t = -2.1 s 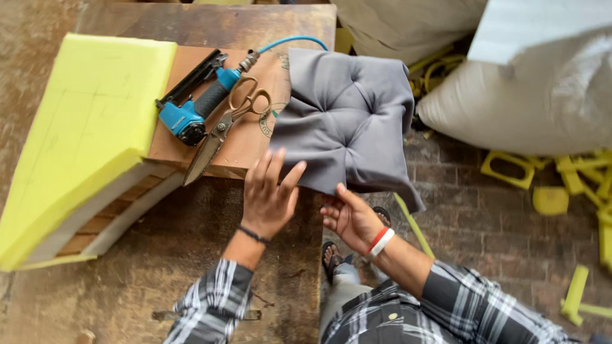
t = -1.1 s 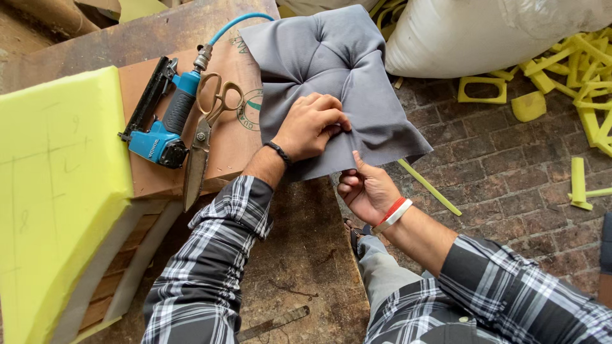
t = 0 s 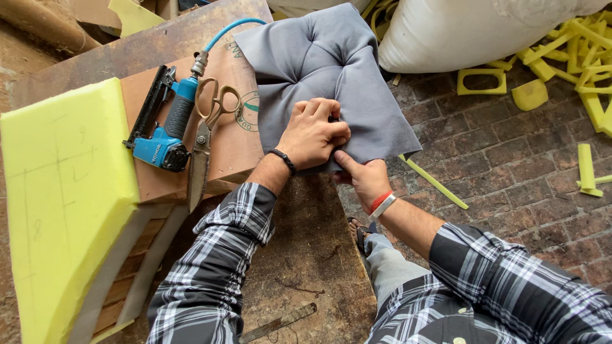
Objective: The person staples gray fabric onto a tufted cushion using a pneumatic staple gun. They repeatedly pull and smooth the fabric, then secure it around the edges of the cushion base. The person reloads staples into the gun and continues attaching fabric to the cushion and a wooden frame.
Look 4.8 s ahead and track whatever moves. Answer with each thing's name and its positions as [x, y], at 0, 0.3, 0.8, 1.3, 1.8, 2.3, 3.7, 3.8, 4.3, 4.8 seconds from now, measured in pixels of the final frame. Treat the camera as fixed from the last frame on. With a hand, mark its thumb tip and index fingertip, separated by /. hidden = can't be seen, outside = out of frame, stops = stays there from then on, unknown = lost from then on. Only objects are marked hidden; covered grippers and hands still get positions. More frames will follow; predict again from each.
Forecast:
blue pneumatic staple gun: [165, 118] [165, 118] [165, 118] [165, 118] [165, 118] [165, 118] [122, 116] [115, 94] [397, 212] [380, 212]
gray tufted cushion fabric: [325, 88] [329, 91] [324, 77] [334, 79] [341, 87] [331, 83] [321, 135] [337, 130] [337, 95] [347, 112]
left hand: [342, 142]/[343, 139] [334, 124]/[341, 102] [343, 145]/[341, 93] [336, 124]/[342, 112] [341, 136]/[351, 136] [336, 163]/[347, 101] [320, 157]/[322, 106] [324, 163]/[327, 105] [345, 168]/[347, 113] [348, 175]/[354, 120]
right hand: [342, 151]/[339, 156] [349, 170]/[346, 180] [339, 153]/[335, 153] [350, 162]/[346, 172] [355, 172]/[349, 185] [337, 158]/[333, 161] [154, 115]/[109, 102] [155, 89]/[105, 72] [414, 235]/[378, 195] [394, 228]/[374, 197]

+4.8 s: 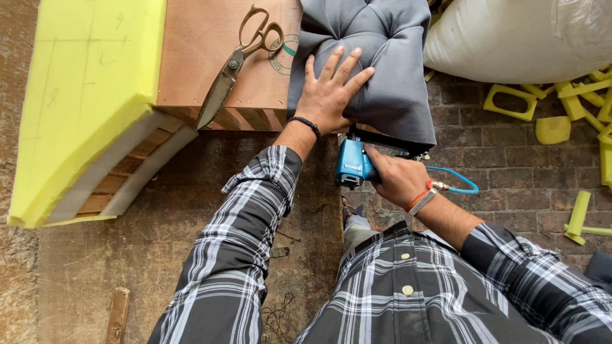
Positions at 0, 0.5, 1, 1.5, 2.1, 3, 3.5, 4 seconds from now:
blue pneumatic staple gun: [368, 161] [365, 164] [368, 166] [374, 166] [471, 120] outside [318, 1] [160, 86]
gray tufted cushion fabric: [368, 62] [364, 61] [361, 57] [356, 51] [377, 35] [401, 64] [392, 190] [360, 210]
left hand: [352, 123]/[372, 69] [349, 125]/[370, 72] [346, 126]/[368, 74] [354, 98]/[358, 67] [377, 79]/[367, 50] [492, 34]/[484, 11] [460, 124]/[444, 130] [336, 173]/[330, 187]
right hand: [375, 178]/[367, 145] [375, 179]/[365, 148] [377, 179]/[371, 152] [379, 183]/[374, 155] [478, 142]/[476, 96] outside [348, 8]/outside [207, 85]/[163, 95]

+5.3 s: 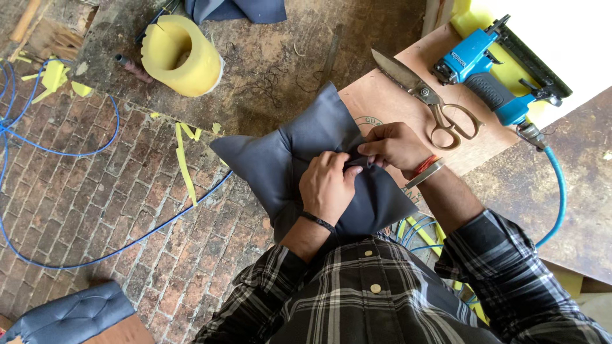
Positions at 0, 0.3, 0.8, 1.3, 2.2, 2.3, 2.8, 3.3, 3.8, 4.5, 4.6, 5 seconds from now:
blue pneumatic staple gun: [495, 75] [495, 75] [495, 75] [495, 75] [482, 38] [454, 71] [366, 135] [377, 108] [396, 109] [400, 116] stops
gray tufted cushion fabric: [311, 167] [310, 163] [309, 162] [308, 160] [304, 176] [301, 175] [295, 177] [301, 180] [310, 180] [322, 183] [325, 181] [335, 193]
left hand: [356, 167]/[346, 159] [358, 155]/[358, 153] [361, 162]/[350, 144] [369, 182]/[356, 150] [362, 182]/[353, 156] [362, 181]/[353, 157] [360, 182]/[347, 156] [362, 180]/[354, 154] [371, 182]/[362, 155] [389, 192]/[377, 159] [393, 193]/[381, 160] [412, 216]/[406, 181]
right hand: [363, 150]/[367, 153] [373, 141]/[373, 157] [362, 152]/[369, 151] [359, 145]/[370, 144] [490, 90]/[507, 51] [466, 110]/[472, 88] [389, 141]/[395, 138] [396, 143]/[391, 121] [406, 171]/[407, 152] [414, 213]/[429, 226] [416, 213]/[430, 225] [419, 227]/[423, 224]

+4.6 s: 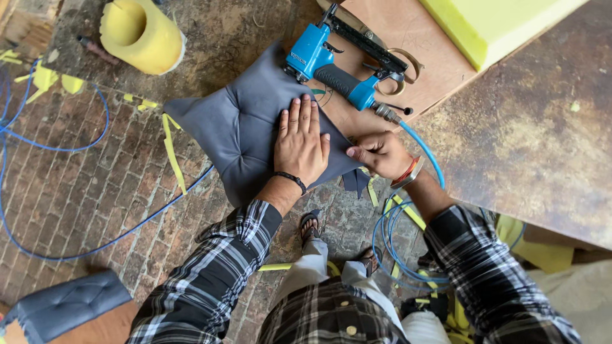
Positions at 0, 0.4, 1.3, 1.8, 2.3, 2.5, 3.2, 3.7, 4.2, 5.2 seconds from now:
blue pneumatic staple gun: [338, 63] [338, 63] [328, 49] [407, 194] [354, 201] [355, 203] [337, 211] [354, 102] [303, 106] [335, 137]
gray tufted cushion fabric: [256, 126] [263, 134] [256, 139] [258, 134] [265, 135] [265, 138] [262, 137] [247, 133] [237, 135] [238, 135]
left hand: [328, 136]/[313, 102] [348, 158]/[337, 120] [352, 160]/[333, 119] [347, 159]/[339, 123] [336, 153]/[340, 124] [339, 159]/[343, 123] [305, 177]/[310, 141] [324, 183]/[317, 134] [317, 178]/[310, 132] [317, 179]/[309, 136]
right hand: [351, 153]/[368, 166] [353, 166]/[359, 164] [341, 93]/[335, 40] [415, 204]/[400, 194] [370, 201]/[373, 213] [371, 201]/[375, 213] [349, 207]/[351, 217] [360, 130]/[377, 132] [322, 124]/[338, 123] [349, 162]/[367, 168]

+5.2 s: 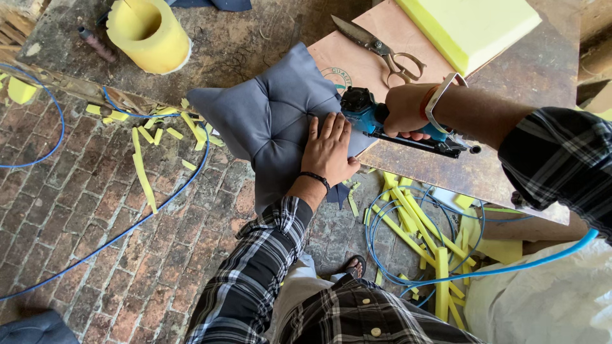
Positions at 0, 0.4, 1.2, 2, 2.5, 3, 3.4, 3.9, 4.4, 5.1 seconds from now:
blue pneumatic staple gun: [375, 117] [420, 128] [433, 228] [478, 206] [512, 140] [482, 138] [482, 138] [482, 138] [482, 138] [475, 117]
gray tufted cushion fabric: [279, 119] [278, 119] [292, 114] [364, 154] [456, 183] [438, 184] [451, 189] [450, 184] [446, 172] [425, 183]
left hand: [351, 158]/[344, 121] [351, 159]/[350, 125] [369, 150]/[366, 119] [390, 214]/[328, 190] [476, 236]/[484, 212] [430, 192]/[455, 165] [409, 165]/[432, 153] [414, 123]/[399, 111] [407, 111]/[387, 113] [399, 103]/[391, 117]
right hand: [393, 133]/[411, 135] [413, 150]/[420, 156] [425, 239]/[436, 247] [471, 218]/[477, 223] [506, 171]/[529, 136] [467, 157]/[483, 145] [420, 157]/[448, 148] [412, 142]/[443, 136] [392, 145]/[411, 122] [452, 136]/[476, 115]

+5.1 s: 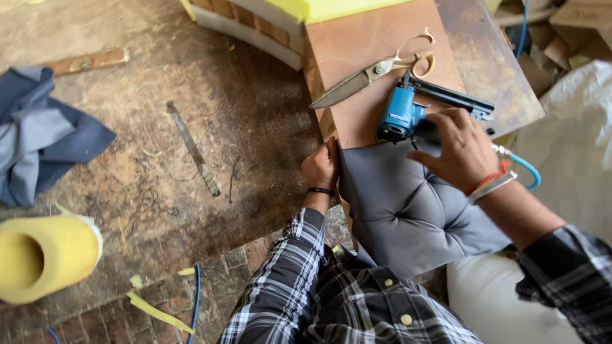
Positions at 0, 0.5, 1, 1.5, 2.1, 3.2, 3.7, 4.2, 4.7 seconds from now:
blue pneumatic staple gun: [421, 113] [418, 128] [390, 143] [458, 148] [426, 165] [334, 211] [319, 202] stops
gray tufted cushion fabric: [416, 205] [419, 206] [413, 213] [405, 210] [394, 218] [436, 202] [422, 223] [428, 226] [422, 225]
left hand: [333, 137]/[334, 150] [333, 135]/[332, 152] [334, 137]/[334, 154] [334, 139]/[337, 153] [337, 140]/[338, 156] [345, 161]/[339, 157] [344, 174]/[342, 163] [351, 175]/[339, 169] [340, 167]/[342, 162]
right hand: [414, 154]/[424, 120] [404, 157]/[430, 151] [386, 165]/[406, 155] [429, 160]/[434, 168] [403, 171]/[416, 186] [321, 241]/[336, 197] [301, 226]/[326, 196] [304, 225]/[327, 203] [306, 226]/[326, 206]

